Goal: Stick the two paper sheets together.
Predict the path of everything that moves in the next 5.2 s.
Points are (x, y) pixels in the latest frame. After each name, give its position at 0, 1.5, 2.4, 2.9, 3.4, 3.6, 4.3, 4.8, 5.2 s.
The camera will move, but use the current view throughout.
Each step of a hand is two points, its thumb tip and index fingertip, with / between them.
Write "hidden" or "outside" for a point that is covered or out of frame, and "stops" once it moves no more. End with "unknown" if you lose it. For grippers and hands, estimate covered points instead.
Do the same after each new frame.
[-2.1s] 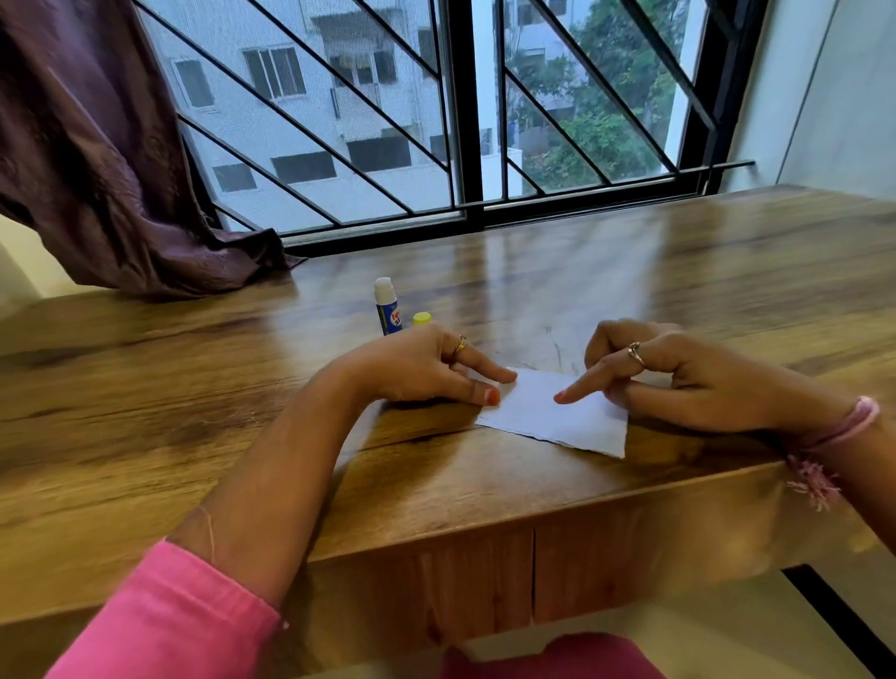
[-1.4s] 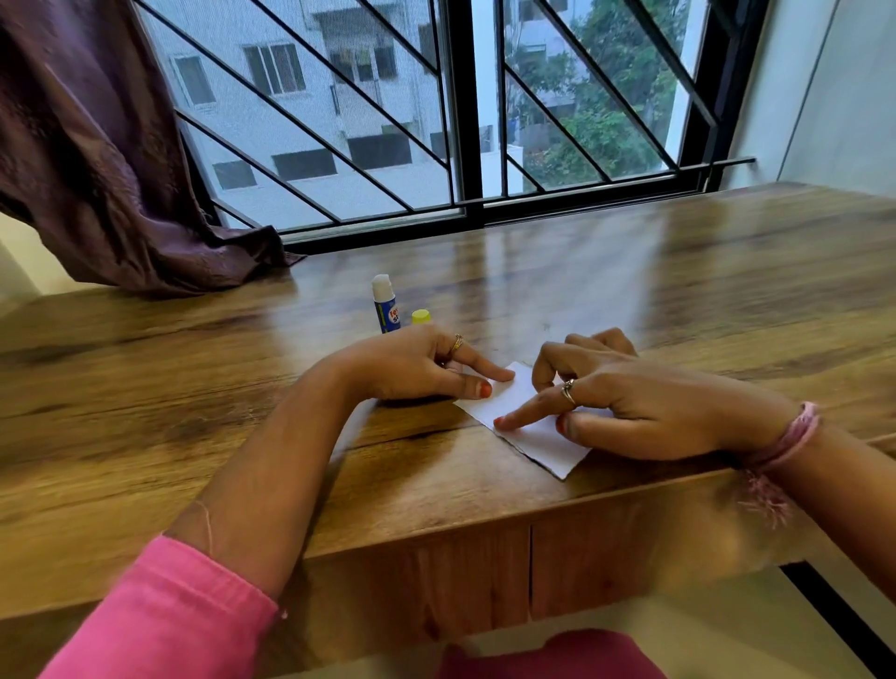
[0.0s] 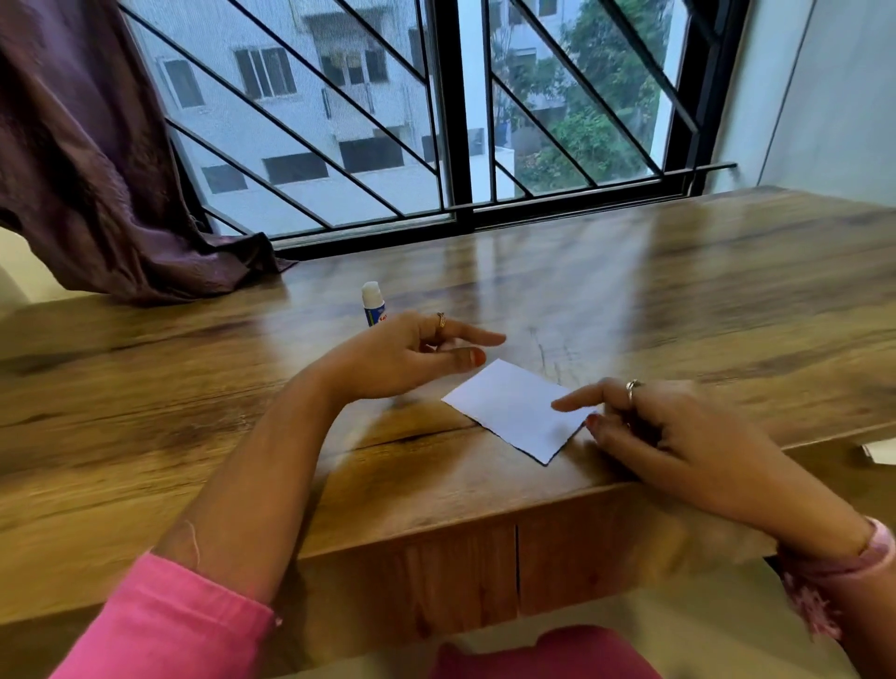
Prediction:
glued white paper sheets: (518, 409) (533, 398) (548, 398) (543, 398) (539, 399) (539, 399) (525, 399) stops
left hand: (481, 353)/(505, 339) (530, 449)/(527, 439) (548, 498)/(556, 442) (547, 498)/(555, 438) (546, 495)/(552, 439) (546, 484)/(545, 437) (492, 415)/(478, 403) (491, 413)/(480, 388) (492, 415)/(477, 386)
right hand: (592, 420)/(553, 412) (618, 420)/(560, 403) (610, 440)/(528, 430) (593, 405)/(537, 412) (630, 361)/(577, 380) (634, 358)/(580, 380) (636, 392)/(573, 404) (550, 393)/(502, 368) (583, 377)/(541, 363)

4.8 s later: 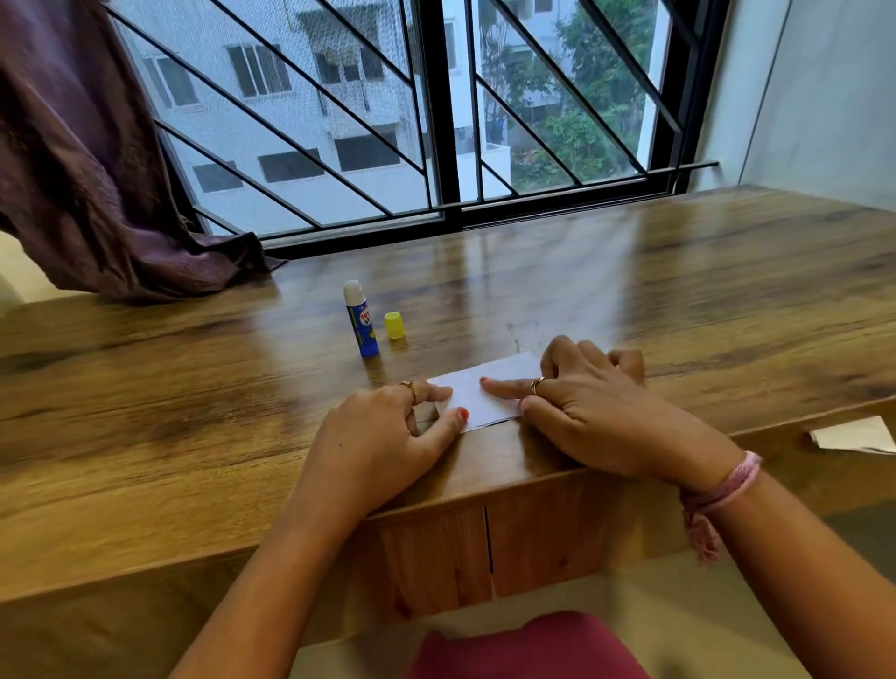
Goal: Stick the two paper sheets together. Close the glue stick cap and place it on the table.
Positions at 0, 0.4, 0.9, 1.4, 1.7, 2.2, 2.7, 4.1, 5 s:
glued white paper sheets: (486, 389) (490, 392) (498, 392) (490, 392) (502, 376) (522, 343) stops
blue glue stick: (361, 319) (361, 319) (361, 319) (361, 319) (361, 319) (361, 319) (361, 319) (428, 331) (431, 341)
left hand: (463, 404)/(455, 381) (464, 405)/(453, 379) (464, 403)/(450, 383) (436, 374)/(445, 377) (406, 375)/(419, 369) (409, 376)/(403, 375) (383, 362)/(349, 345) (431, 347)/(442, 321) (423, 344)/(441, 323)
right hand: (519, 385)/(475, 362) (549, 369)/(515, 357) (563, 365)/(532, 344) (519, 410)/(484, 382) (528, 401)/(495, 369) (543, 370)/(517, 340) (542, 365)/(516, 324) (433, 378)/(434, 368) (415, 395)/(426, 381)

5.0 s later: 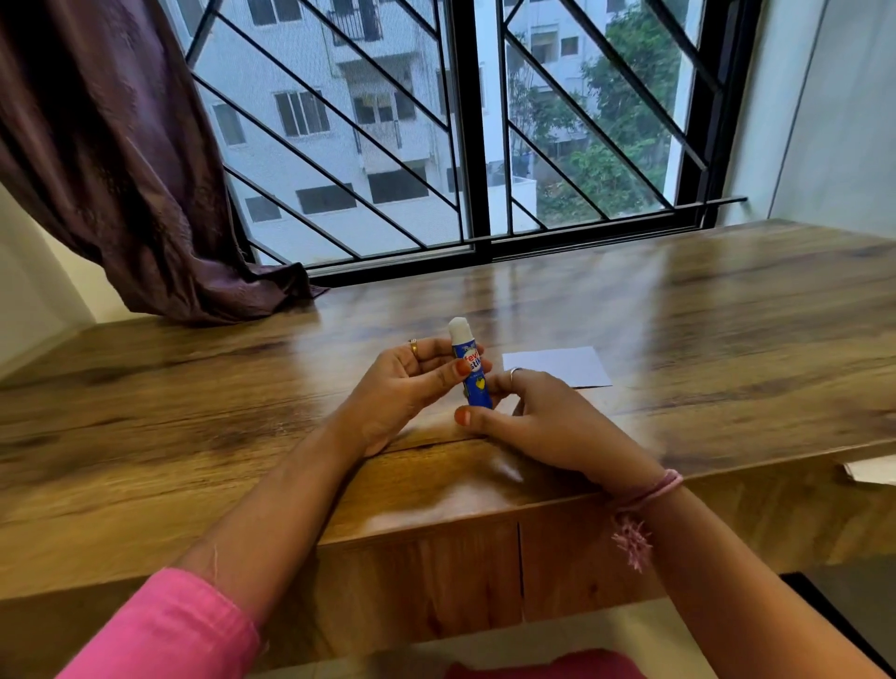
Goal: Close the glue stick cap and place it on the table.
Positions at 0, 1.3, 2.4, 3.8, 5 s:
blue glue stick: (470, 364) (479, 375) (474, 371) (476, 372) (488, 379)
left hand: (462, 366)/(478, 347) (477, 376)/(491, 355) (467, 372)/(482, 349) (470, 376)/(482, 354) (497, 390)/(488, 366)
right hand: (453, 414)/(463, 402) (454, 422)/(492, 417) (454, 419)/(472, 405) (461, 419)/(489, 412) (453, 424)/(504, 426)

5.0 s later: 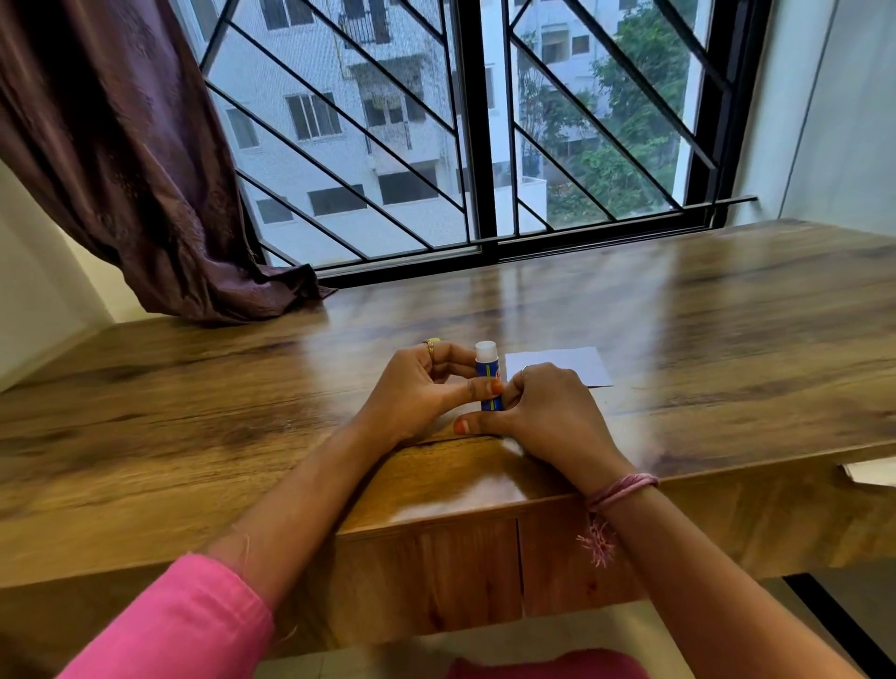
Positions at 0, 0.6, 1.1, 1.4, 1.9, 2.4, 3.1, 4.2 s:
glued white paper sheets: (559, 367) (559, 367) (559, 367) (559, 367) (559, 367) (559, 367) (559, 367) (533, 363)
blue glue stick: (489, 378) (486, 378) (482, 379) (480, 374) (486, 369) (486, 380) (498, 376) (450, 342)
yellow glue stick cap: (434, 342) (434, 342) (435, 334) (464, 324) (463, 325) (467, 333) (490, 327) (446, 309)
left hand: (496, 389)/(488, 365) (448, 355)/(438, 319) (448, 337)/(441, 323) (456, 318)/(467, 304) (465, 328)/(466, 312) (464, 337)/(470, 315) (477, 346)/(497, 352) (457, 347)/(447, 330)
right hand: (453, 422)/(504, 424) (454, 418)/(489, 413) (460, 410)/(484, 395) (458, 408)/(477, 392) (452, 401)/(491, 382) (486, 432)/(477, 303) (491, 418)/(489, 314) (559, 375)/(537, 343)

